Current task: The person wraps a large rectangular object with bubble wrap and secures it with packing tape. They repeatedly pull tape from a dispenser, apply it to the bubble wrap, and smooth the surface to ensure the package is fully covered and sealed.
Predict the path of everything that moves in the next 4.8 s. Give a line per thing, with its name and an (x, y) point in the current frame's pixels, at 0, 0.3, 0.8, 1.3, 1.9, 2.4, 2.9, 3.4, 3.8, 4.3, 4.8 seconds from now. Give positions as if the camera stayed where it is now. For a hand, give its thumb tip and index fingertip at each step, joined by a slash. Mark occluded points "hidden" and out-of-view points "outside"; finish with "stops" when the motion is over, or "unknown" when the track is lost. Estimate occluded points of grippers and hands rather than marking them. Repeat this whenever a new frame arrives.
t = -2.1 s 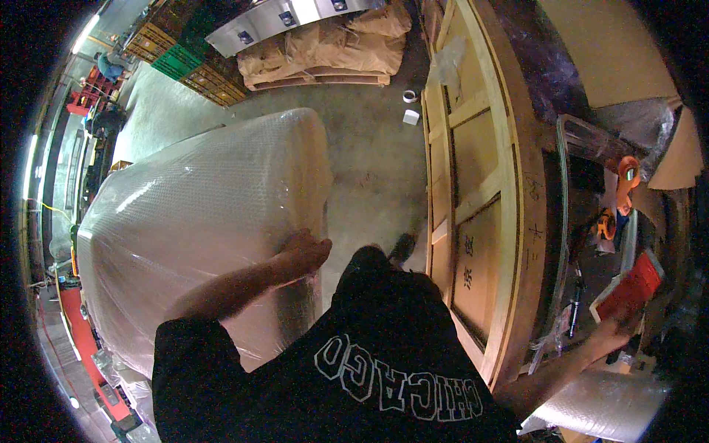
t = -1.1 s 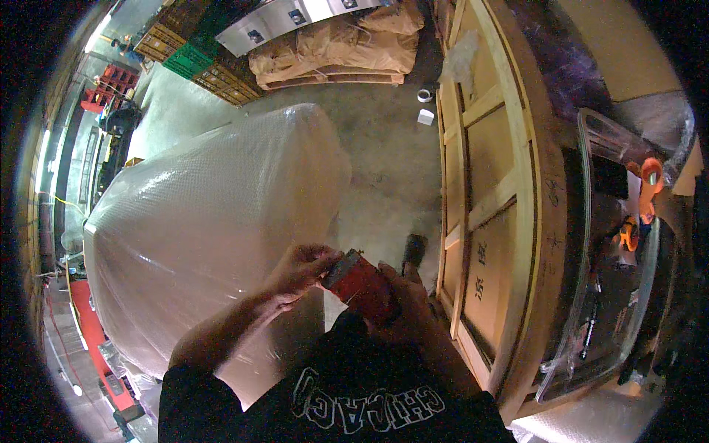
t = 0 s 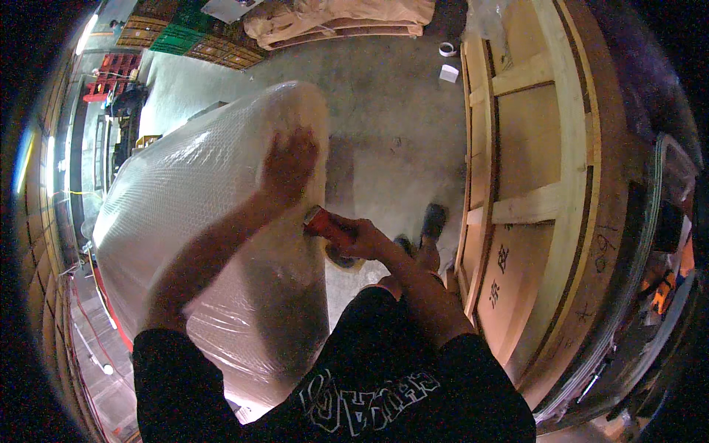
red packing tape dispenser: (338, 236) (353, 239) (372, 247) (358, 230) (336, 290) (345, 298) (339, 297) (376, 271) (362, 215) (341, 180) (354, 215)
left hand: (306, 169)/(306, 145) (306, 234)/(311, 199) (330, 249)/(322, 228) (321, 194)/(327, 209) (274, 209)/(269, 206) (299, 282)/(292, 268) (309, 307)/(302, 292) (344, 234)/(351, 243) (311, 127)/(304, 124) (307, 118)/(309, 108) (305, 137)/(308, 123)
right hand: (331, 250)/(330, 218) (351, 256)/(345, 231) (364, 257)/(362, 234) (361, 268)/(365, 208) (336, 313)/(329, 267) (344, 314)/(333, 283) (342, 313)/(341, 292) (376, 299)/(387, 256) (353, 241)/(363, 196) (339, 184)/(334, 159) (351, 219)/(348, 200)

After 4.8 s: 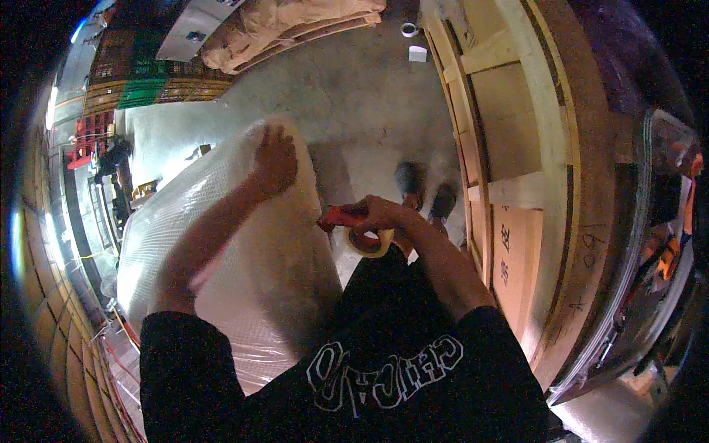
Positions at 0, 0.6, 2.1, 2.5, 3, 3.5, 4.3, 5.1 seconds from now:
red packing tape dispenser: (358, 226) (374, 208) (373, 223) (383, 226) (387, 231) (376, 241) (334, 237) (346, 307)
left hand: (294, 163)/(294, 147) (330, 240)/(327, 229) (353, 185)/(354, 196) (360, 200)/(367, 210) (361, 212)/(365, 216) (344, 232)/(351, 230) (308, 170)/(313, 158) (307, 201)/(300, 188)
right hand: (356, 232)/(349, 212) (373, 228)/(373, 195) (377, 254)/(386, 206) (392, 236)/(400, 214) (402, 220)/(395, 222) (388, 261)/(387, 222) (336, 232)/(331, 227) (348, 304)/(336, 292)

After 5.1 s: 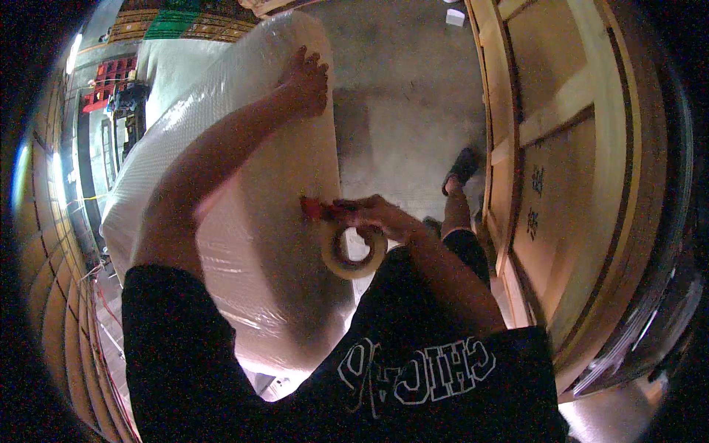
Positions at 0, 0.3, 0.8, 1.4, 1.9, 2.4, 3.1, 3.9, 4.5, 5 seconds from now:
red packing tape dispenser: (346, 227) (347, 295) (375, 304) (395, 281) (390, 279) (392, 233) (334, 181) (367, 341) (338, 361) (402, 340)
left hand: (322, 103)/(317, 91) (303, 163)/(308, 142) (312, 276)/(323, 252) (320, 306)/(313, 291) (359, 239)/(368, 243) (367, 185)/(369, 192) (312, 85)/(317, 70) (334, 330)/(325, 316) (334, 351)/(339, 324) (359, 333)/(363, 326)
right hand: (349, 220)/(337, 210) (357, 294)/(340, 269) (383, 303)/(361, 280) (395, 296)/(383, 259) (398, 310)/(406, 264) (397, 268)/(414, 215) (344, 170)/(336, 153) (373, 349)/(363, 327) (338, 369)/(334, 352) (395, 360)/(410, 331)

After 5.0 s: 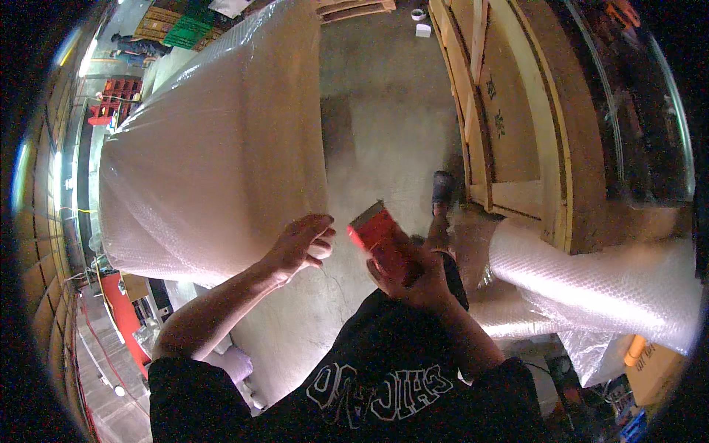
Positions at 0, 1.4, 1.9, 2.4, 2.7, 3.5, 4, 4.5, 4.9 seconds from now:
red packing tape dispenser: (384, 244) (328, 186) (328, 187) (335, 314) (324, 309) (407, 171) (350, 121) (342, 94) (341, 20)
left hand: (330, 229)/(336, 235) (303, 103)/(304, 87) (301, 136)/(294, 128) (303, 293)/(301, 273) (313, 267)/(317, 259) (350, 193)/(334, 200) (248, 132)/(230, 125) (210, 139)/(197, 129) (254, 121)/(223, 102)
right hand: (379, 280)/(392, 230) (329, 179)/(320, 173) (332, 187)/(324, 176) (338, 322)/(327, 299) (312, 321)/(307, 300) (400, 179)/(402, 162) (352, 124)/(372, 108) (336, 73)/(354, 61) (335, 25)/(346, 23)

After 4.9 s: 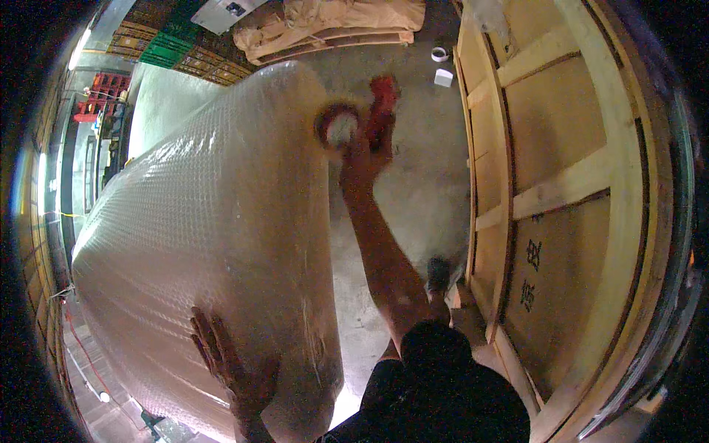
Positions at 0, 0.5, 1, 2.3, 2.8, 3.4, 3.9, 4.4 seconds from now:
red packing tape dispenser: (363, 120) (339, 197) (342, 334) (353, 340) (349, 304) (393, 194) (447, 117) (339, 36)
left hand: (265, 345)/(212, 313) (267, 344)/(211, 310) (246, 327)/(206, 296) (239, 277)/(200, 239) (242, 330)/(209, 295) (275, 340)/(246, 315) (225, 161)/(206, 149) (228, 128)/(213, 137)
right hand: (355, 134)/(369, 120) (334, 194)/(368, 169) (353, 322)/(357, 293) (356, 359)/(373, 325) (348, 318)/(374, 287) (391, 192)/(394, 171) (414, 109)/(409, 95) (301, 69)/(300, 71)

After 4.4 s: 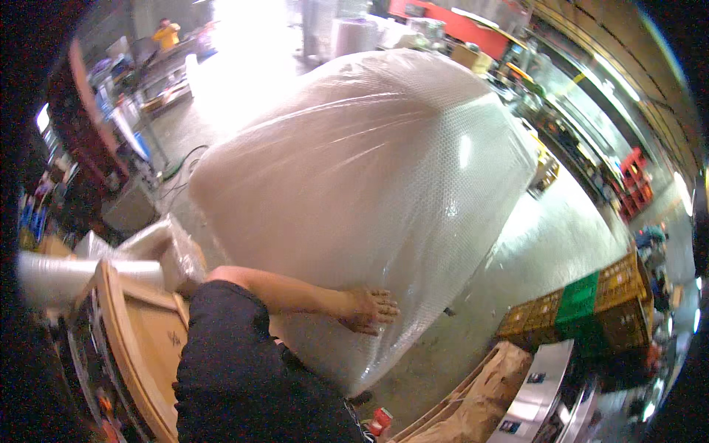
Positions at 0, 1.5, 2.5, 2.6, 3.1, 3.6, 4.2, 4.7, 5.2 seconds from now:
red packing tape dispenser: (377, 425) (325, 194) (217, 152) (221, 148) (193, 150) (251, 75) (274, 75) (281, 79) (291, 76)
left hand: (377, 337)/(394, 321) (293, 118)/(294, 111) (320, 103)/(320, 109) (319, 103)/(319, 108) (317, 93)/(314, 96) (272, 59)/(272, 77) (282, 67)/(278, 73) (309, 136)/(319, 146) (321, 105)/(311, 108)
right hand: (388, 392)/(393, 389) (300, 216)/(315, 210) (206, 144)/(203, 166) (211, 141)/(204, 162) (198, 135)/(169, 165) (259, 76)/(233, 68) (273, 79)/(262, 64) (282, 70)/(268, 89) (295, 68)/(293, 86)

